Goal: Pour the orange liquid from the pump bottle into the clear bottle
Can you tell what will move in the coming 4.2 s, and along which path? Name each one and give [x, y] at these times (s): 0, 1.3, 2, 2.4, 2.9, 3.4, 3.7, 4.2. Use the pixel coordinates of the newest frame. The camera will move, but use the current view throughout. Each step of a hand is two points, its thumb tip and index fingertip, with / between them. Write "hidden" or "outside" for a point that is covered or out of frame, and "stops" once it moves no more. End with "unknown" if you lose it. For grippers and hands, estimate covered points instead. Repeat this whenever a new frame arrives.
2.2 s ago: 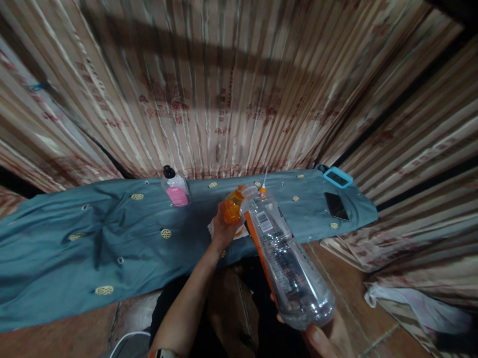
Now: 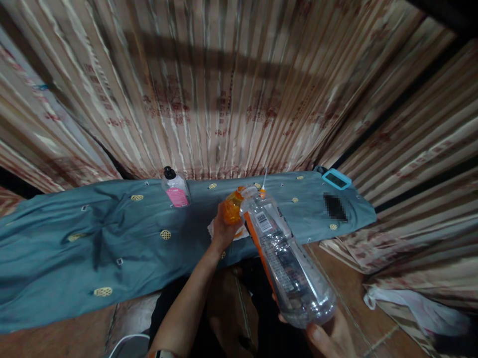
right hand: [308, 324]/[299, 287] [310, 322]/[299, 287] [313, 320]/[303, 284] [312, 319]/[302, 283] [315, 320]/[302, 281] [314, 304]/[308, 280] [318, 298]/[308, 272] [321, 300]/[313, 278]

